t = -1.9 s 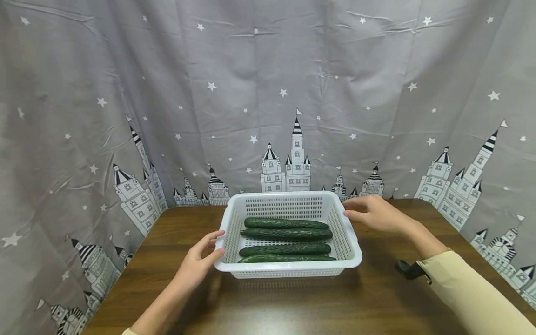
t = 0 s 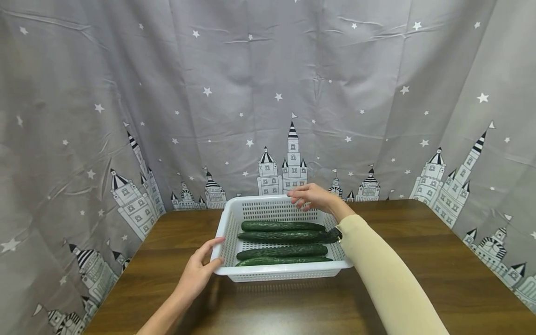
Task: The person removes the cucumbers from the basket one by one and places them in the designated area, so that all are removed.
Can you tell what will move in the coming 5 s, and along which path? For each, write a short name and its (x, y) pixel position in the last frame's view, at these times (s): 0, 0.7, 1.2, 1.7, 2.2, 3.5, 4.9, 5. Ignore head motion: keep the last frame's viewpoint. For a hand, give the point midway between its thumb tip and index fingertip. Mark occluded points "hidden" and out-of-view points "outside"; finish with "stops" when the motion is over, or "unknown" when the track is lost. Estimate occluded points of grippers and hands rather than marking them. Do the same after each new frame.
right hand: (279, 194) (274, 212) (275, 222) (277, 227) (277, 227) (277, 231) (280, 217) (281, 214)

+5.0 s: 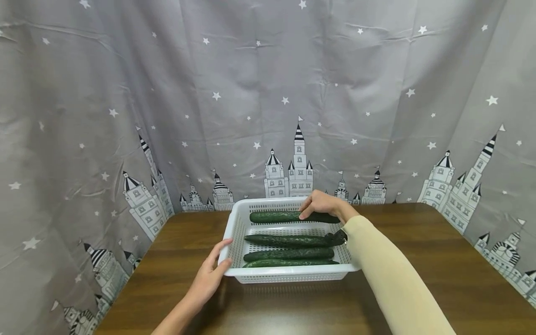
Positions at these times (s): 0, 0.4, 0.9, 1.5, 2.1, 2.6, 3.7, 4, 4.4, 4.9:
dark green cucumber: (294, 217) (298, 209) (304, 204) (292, 223) (290, 230) (289, 230) (289, 215) (297, 204) (314, 193) (339, 189)
right hand: (288, 215) (293, 206) (298, 203) (287, 220) (286, 228) (284, 228) (282, 215) (289, 202) (306, 193) (328, 189)

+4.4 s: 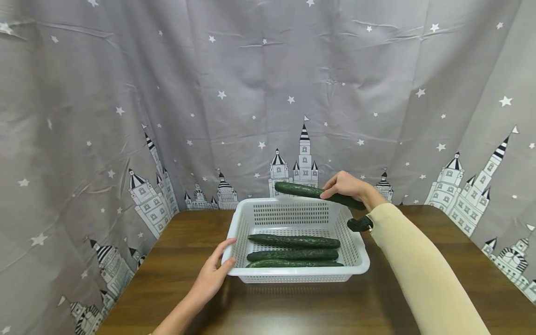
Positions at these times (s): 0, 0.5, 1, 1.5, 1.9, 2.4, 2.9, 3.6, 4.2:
dark green cucumber: (319, 194) (343, 191) (361, 195) (377, 202) (388, 209) (401, 217) (410, 228) (419, 232) hidden
right hand: (311, 193) (334, 190) (351, 193) (365, 199) (376, 207) (388, 219) (401, 227) (414, 230) unknown

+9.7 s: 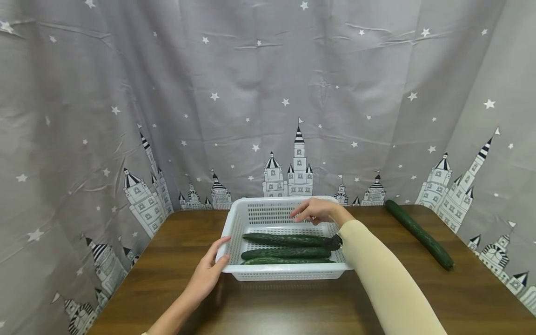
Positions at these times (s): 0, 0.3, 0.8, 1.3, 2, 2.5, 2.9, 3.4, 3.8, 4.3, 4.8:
right hand: (282, 218) (281, 224) (279, 233) (280, 237) (281, 238) (281, 238) (281, 237) (280, 239) (280, 235) stops

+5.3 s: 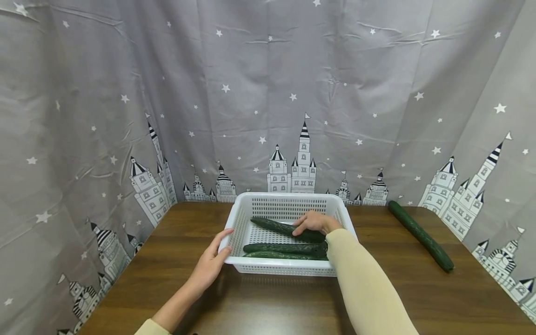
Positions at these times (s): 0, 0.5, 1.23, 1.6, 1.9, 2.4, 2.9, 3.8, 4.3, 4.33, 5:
dark green cucumber with a tapered tip: (292, 231) (292, 231) (294, 227) (295, 219) (297, 212) (302, 203) (317, 192) (351, 190) (368, 198) (369, 198) (384, 207)
right hand: (283, 230) (282, 229) (284, 225) (285, 218) (287, 211) (292, 201) (306, 190) (339, 189) (354, 193) (355, 194) (370, 204)

